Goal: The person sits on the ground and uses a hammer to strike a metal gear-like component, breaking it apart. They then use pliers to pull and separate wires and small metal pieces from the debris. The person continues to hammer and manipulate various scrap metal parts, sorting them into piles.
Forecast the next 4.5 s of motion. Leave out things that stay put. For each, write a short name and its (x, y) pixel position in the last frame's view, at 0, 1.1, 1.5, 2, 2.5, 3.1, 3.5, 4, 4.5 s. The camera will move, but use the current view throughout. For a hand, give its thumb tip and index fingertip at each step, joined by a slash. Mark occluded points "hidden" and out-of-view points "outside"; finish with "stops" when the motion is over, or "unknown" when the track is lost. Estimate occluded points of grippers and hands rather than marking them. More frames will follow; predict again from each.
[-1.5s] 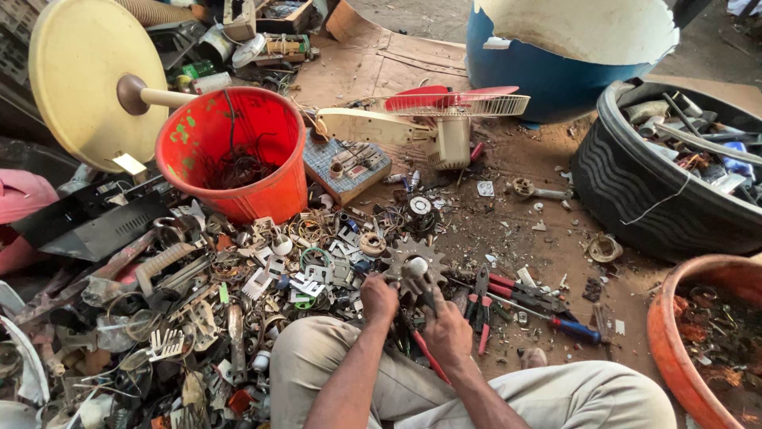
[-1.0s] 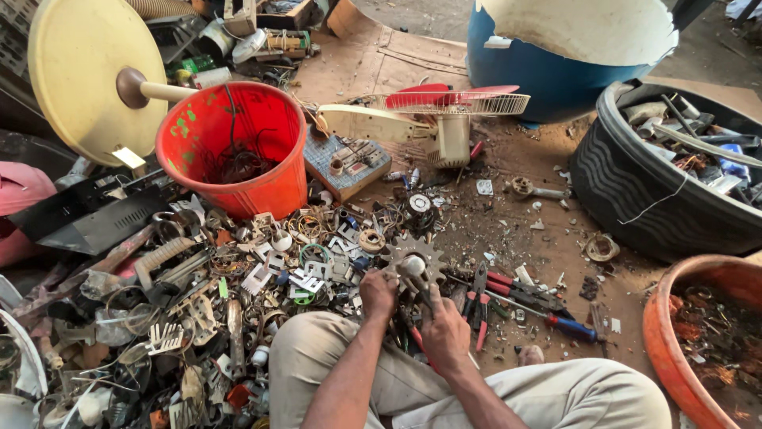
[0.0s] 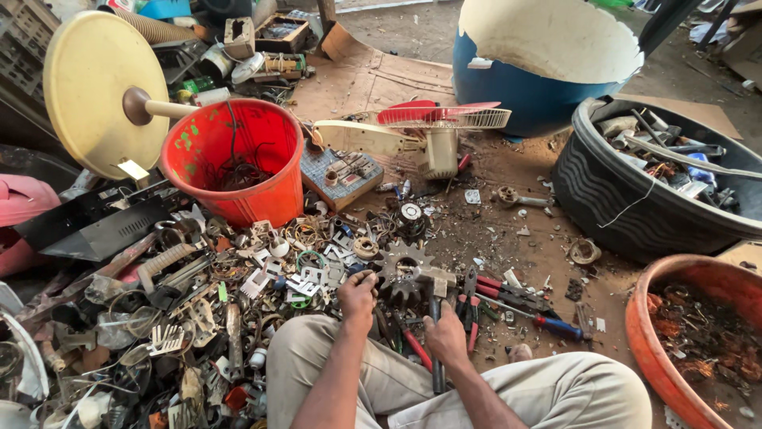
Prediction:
small dark scrap component: (371, 281) (363, 287) (369, 284) (367, 297) (410, 319) (424, 353) (424, 364) (417, 376) (427, 378)
left hand: (374, 277)/(373, 272) (362, 269)/(362, 266) (365, 269)/(367, 267) (368, 280)/(367, 277) (407, 305)/(411, 297) (423, 342)/(426, 339) (420, 351)/(422, 343) (420, 368)/(423, 359) (421, 379)/(426, 367)
right hand: (426, 316)/(444, 301) (393, 293)/(389, 285) (439, 289)/(436, 291) (504, 292)/(497, 295) (676, 277)/(662, 281) (434, 347)/(425, 341) (433, 357)/(426, 355) (434, 378)/(430, 371) (439, 372)/(427, 379)

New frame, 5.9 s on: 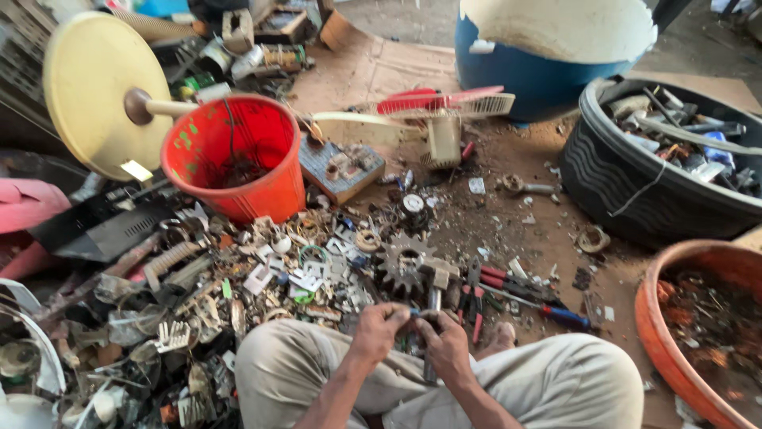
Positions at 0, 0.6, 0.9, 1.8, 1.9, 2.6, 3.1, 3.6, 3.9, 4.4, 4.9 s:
thin stick: hidden hidden hidden hidden hidden (472, 148) (490, 169) (501, 151) (514, 138) stops
left hand: (407, 309)/(412, 314) (374, 346)/(385, 330) (398, 372)/(395, 371) (365, 282)/(360, 265) (405, 278)/(395, 253) (411, 295)/(405, 268) (407, 295)/(405, 269) (409, 296)/(405, 269) stops
right hand: (419, 321)/(418, 317) (424, 313)/(424, 304) (435, 308)/(435, 300) (472, 279)/(470, 275) (468, 243)/(468, 240) (488, 184)/(491, 185) (525, 204)/(528, 203) (486, 161)/(484, 151) (467, 173)/(462, 154) (496, 220)/(490, 211) (470, 225)/(470, 220)

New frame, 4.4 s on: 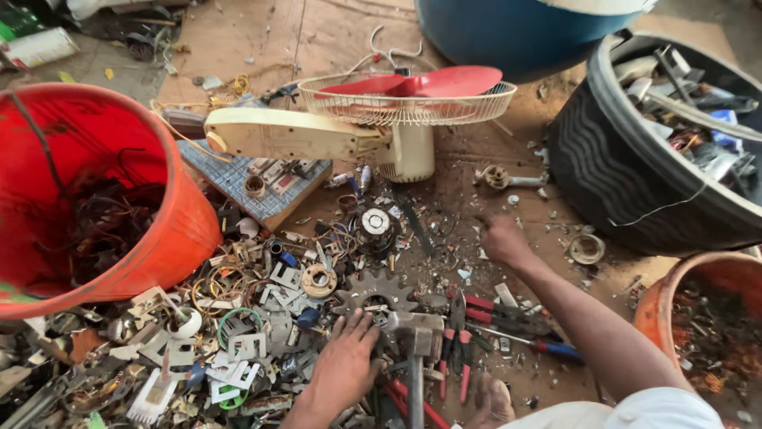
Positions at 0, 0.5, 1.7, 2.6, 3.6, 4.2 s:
round black and silver motor: (376, 228) (376, 228) (391, 213) (400, 351) (383, 338) (369, 333)
left hand: (379, 363)/(375, 326) (384, 362)/(379, 325) (392, 358)/(385, 327) (375, 337)/(379, 329) (352, 314)/(370, 303) (338, 303)/(352, 299)
right hand: (480, 231)/(471, 216) (447, 237)/(448, 228) (389, 232)/(405, 195) (417, 378)/(415, 315) (378, 382)/(388, 309) (393, 325)/(391, 307)

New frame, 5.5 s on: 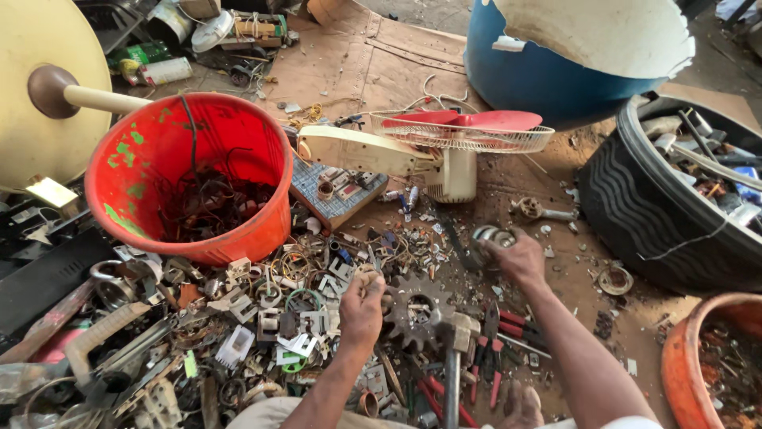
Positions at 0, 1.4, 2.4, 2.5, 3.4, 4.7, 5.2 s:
left hand: (380, 278)/(384, 279) (376, 296)/(378, 290) (364, 278)/(358, 281) (367, 274)/(361, 277) (383, 284)/(373, 280) (372, 269)/(376, 275) (380, 272)/(381, 276)
right hand: (484, 243)/(507, 230) (400, 302)/(396, 293) (381, 242)/(380, 236) (415, 232)/(415, 228) (499, 206)/(494, 204) (411, 225)/(409, 223) (408, 189)/(414, 185)

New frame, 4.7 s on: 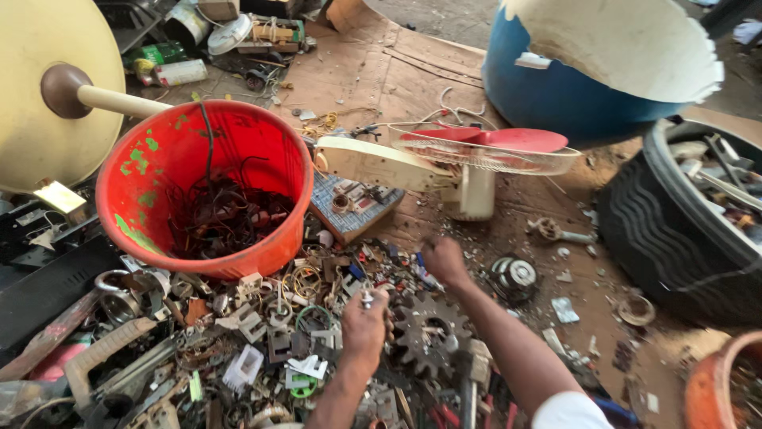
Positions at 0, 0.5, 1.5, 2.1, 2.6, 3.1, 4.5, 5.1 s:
small white and silver cylindrical part: (367, 298) (377, 303) (361, 317) (355, 329) (377, 356) (389, 361) (389, 363) (395, 358)
handful of small brass pieces: hidden hidden (541, 412) outside outside outside outside hidden
left hand: (385, 292)/(388, 298) (393, 296)/(394, 300) (378, 313)/(365, 313) (362, 345)/(362, 325) (383, 372)/(381, 338) (393, 368)/(387, 353) (395, 370)/(387, 352) (396, 368)/(392, 343)
right hand: (424, 243)/(422, 240) (420, 203)/(427, 199) (592, 420)/(547, 379) outside outside outside outside outside/(724, 427)

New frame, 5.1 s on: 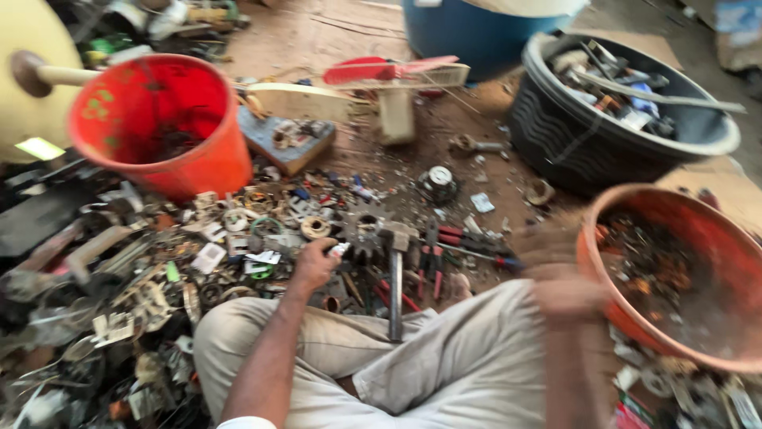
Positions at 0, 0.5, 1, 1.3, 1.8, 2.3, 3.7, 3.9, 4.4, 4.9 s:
steel hammer: (396, 269) (391, 266) (384, 229) (367, 237) (373, 238) (378, 233) (398, 236) (387, 231) (392, 239) (397, 250)
small white and silver cylindrical part: (338, 250) (341, 237) (343, 235) (344, 237) (344, 235) (345, 233) (347, 233) (348, 235) (302, 208) hidden
left hand: (339, 256)/(335, 240) (342, 244)/(335, 238) (345, 238)/(338, 236) (342, 240)/(337, 232) (342, 239)/(339, 237) (341, 240)/(339, 231) (347, 236)/(340, 236) (348, 239)/(336, 241) (310, 221)/(310, 208) (297, 208)/(281, 201)
right hand: (578, 222)/(543, 213) (381, 272)/(387, 277) (381, 256)/(390, 248) (367, 256)/(378, 252) (373, 256)/(384, 260) (378, 247)/(386, 250) (393, 257)/(391, 258) (386, 250)/(394, 247) (388, 250)/(392, 260) (393, 255)/(391, 269)

